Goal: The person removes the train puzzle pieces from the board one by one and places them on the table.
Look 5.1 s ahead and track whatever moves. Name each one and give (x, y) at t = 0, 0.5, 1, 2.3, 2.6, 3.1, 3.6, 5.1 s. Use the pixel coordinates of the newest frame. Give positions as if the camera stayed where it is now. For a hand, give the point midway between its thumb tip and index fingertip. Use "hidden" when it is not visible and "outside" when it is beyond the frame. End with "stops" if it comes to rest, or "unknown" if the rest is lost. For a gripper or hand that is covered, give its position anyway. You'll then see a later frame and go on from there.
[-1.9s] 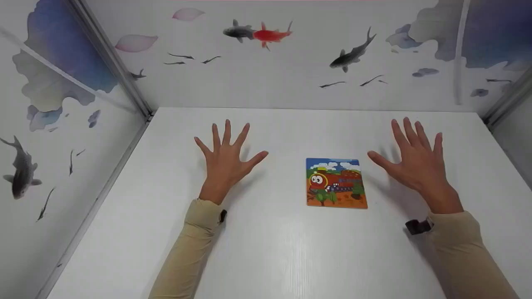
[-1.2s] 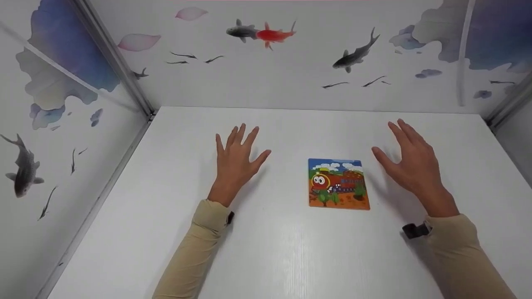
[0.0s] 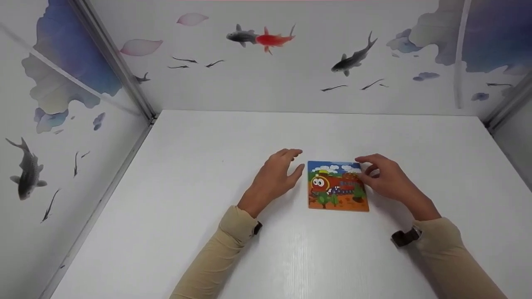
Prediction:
left hand: (307, 161) (328, 166) (341, 172) (353, 175) (353, 175) (352, 175) (353, 176) (359, 176)

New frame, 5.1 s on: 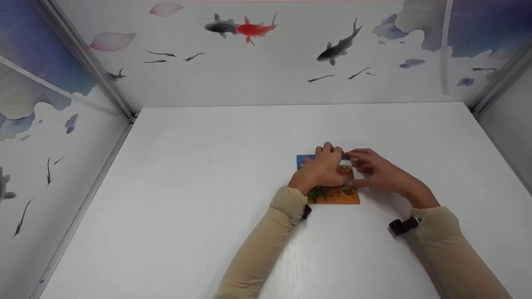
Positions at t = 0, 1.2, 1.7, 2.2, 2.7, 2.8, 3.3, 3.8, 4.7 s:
puzzle piece with white cloud and orange train wagon: (344, 165) (343, 163) (344, 163) (342, 161) (332, 157) (329, 157) (306, 158) (292, 162) (283, 164)
left hand: (349, 168) (349, 165) (346, 163) (344, 159) (334, 158) (330, 158) (308, 159) (294, 162) (284, 164)

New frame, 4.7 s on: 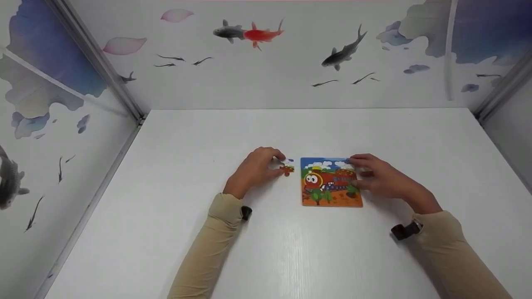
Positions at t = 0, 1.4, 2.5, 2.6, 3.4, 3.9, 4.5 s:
left hand: (288, 167) (303, 166) (321, 170) (323, 169) (328, 169) stops

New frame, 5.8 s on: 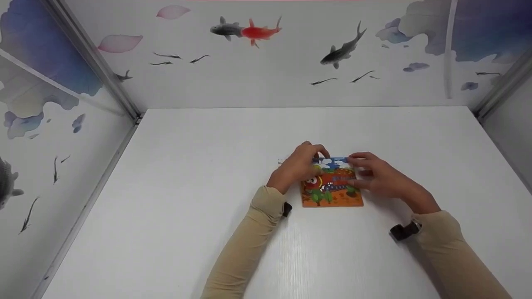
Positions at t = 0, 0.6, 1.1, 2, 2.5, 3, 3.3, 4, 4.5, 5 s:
puzzle piece with blue sky and white clouds: (327, 164) (326, 164) (325, 159) (311, 156) (293, 160) (281, 161) (274, 163) (265, 165) stops
left hand: (330, 166) (330, 167) (330, 162) (316, 159) (300, 162) (285, 163) (277, 163) (267, 165) stops

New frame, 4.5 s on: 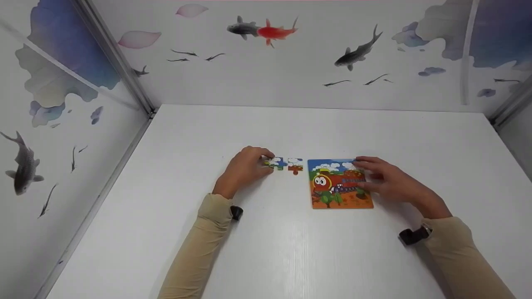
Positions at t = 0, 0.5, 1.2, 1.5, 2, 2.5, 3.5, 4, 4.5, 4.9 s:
left hand: (277, 164) (277, 165) (285, 163) (296, 167) (314, 175) (323, 172) stops

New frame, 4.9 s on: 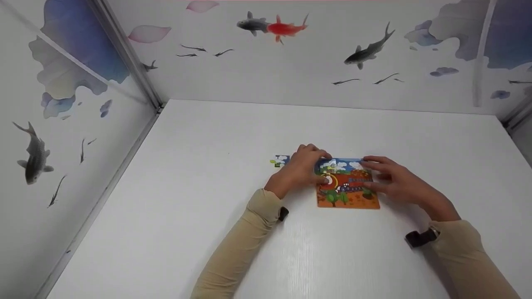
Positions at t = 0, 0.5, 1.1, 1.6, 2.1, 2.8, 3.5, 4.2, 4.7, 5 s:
puzzle piece with cloud and yellow train chimney: (328, 167) (329, 166) (328, 164) (327, 160) (320, 151) (302, 148) (285, 148) (268, 156) (263, 160) (264, 161)
left hand: (333, 170) (333, 167) (332, 165) (329, 159) (323, 154) (304, 150) (285, 149) (268, 158) (264, 163) (264, 164)

